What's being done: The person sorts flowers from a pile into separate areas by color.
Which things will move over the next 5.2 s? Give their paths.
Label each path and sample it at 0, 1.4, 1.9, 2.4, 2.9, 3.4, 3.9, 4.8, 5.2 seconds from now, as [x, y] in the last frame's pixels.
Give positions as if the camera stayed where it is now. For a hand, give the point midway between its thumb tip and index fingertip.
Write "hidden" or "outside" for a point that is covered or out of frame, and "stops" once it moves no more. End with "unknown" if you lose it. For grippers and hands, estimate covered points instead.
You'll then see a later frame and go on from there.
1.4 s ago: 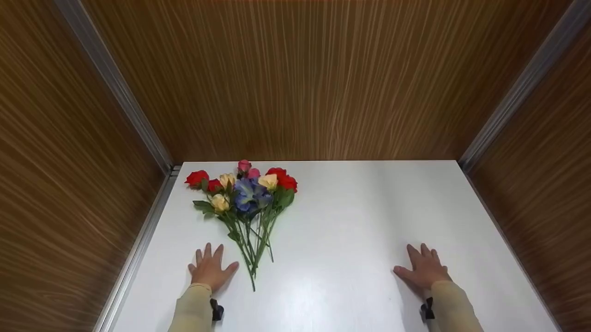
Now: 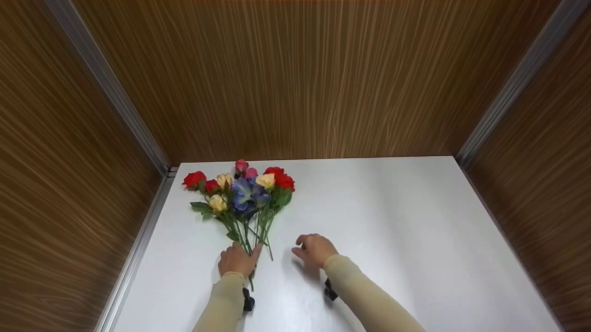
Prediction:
blue flower: [247, 199] [246, 198] [247, 197] [248, 196] [254, 174] [291, 169] [377, 167] [445, 186] [444, 185]
right hand: [300, 245] [280, 252] [283, 249] [289, 239] [298, 225] [339, 216] [415, 217] [472, 239] [471, 240]

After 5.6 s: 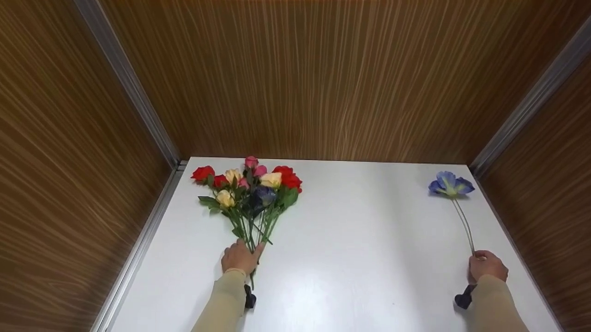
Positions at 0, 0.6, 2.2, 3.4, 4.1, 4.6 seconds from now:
pale yellow rose: [233, 217] [233, 217] [232, 218] [247, 209] [295, 218] [327, 211]
left hand: [258, 239] [258, 240] [249, 247] [278, 226] [320, 240] [288, 243]
right hand: [478, 253] [477, 254] [479, 254] [374, 241] [331, 273] [357, 263]

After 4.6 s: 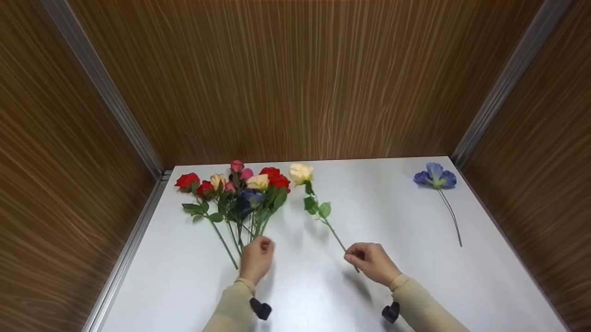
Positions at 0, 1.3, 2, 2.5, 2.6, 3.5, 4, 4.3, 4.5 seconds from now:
pale yellow rose: [316, 205] [394, 196] stops
long-stemmed red rose: [204, 208] [204, 208] [204, 208] [204, 208] [204, 208] [202, 211] [200, 213] [199, 207] [197, 193]
left hand: [279, 241] [241, 248] [243, 249] [242, 250] [241, 250] [233, 249] [229, 247] [231, 233] [239, 223]
right hand: [350, 255] [416, 233] [414, 235] [414, 235] [414, 234] [414, 234] [417, 232] [418, 227] [401, 222]

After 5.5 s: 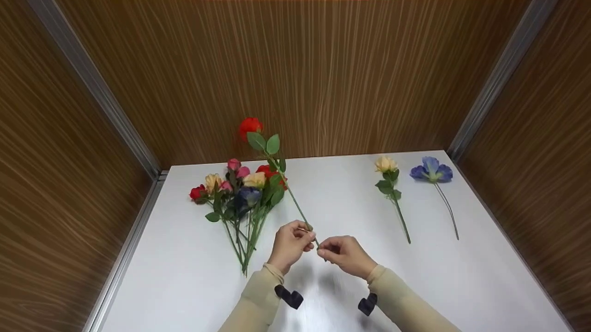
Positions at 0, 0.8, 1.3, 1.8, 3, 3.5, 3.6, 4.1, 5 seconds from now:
long-stemmed red rose: [276, 168] [335, 176] [352, 180] stops
pale yellow rose: [219, 202] [219, 202] [219, 202] [219, 202] [216, 205] [214, 207] [214, 207] [212, 199] [213, 184]
small dark red rose: [199, 194] [199, 194] [199, 194] [199, 194] [199, 194] [192, 196] [192, 197] [199, 176] [246, 169]
left hand: [319, 230] [242, 238] [236, 244] [238, 245] [237, 247] [231, 243] [230, 241] [219, 230] [218, 223]
right hand: [322, 250] [355, 238] [368, 240] stops

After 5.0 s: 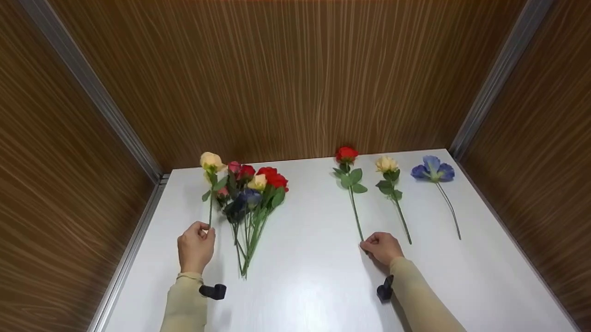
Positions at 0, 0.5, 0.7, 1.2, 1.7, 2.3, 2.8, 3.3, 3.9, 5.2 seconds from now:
pale yellow rose: [212, 187] [232, 179] [266, 175] [323, 187] [336, 186] [389, 176] [394, 193] [390, 194] stops
left hand: [218, 227] [242, 220] [270, 223] [319, 235] [309, 241] [235, 249] [239, 251] [239, 251] [239, 251] [232, 251]
right hand: [369, 243] [361, 240] [336, 240] [319, 235] [332, 236] [406, 218] [414, 230] stops

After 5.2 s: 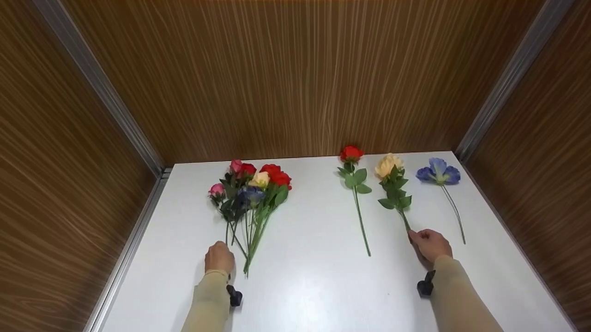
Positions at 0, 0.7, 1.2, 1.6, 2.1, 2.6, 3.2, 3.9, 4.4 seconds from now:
pink rosebud: [233, 182] [229, 184] [219, 178] [226, 180] [223, 161] [280, 149] [310, 168] [302, 184] [304, 184]
left hand: [233, 248] [228, 243] [224, 232] [218, 236] [225, 227] [288, 222] [303, 226] [256, 243] [254, 242]
right hand: [417, 234] [417, 234] [418, 232] [418, 232] [419, 231] [350, 230] [322, 247] stops

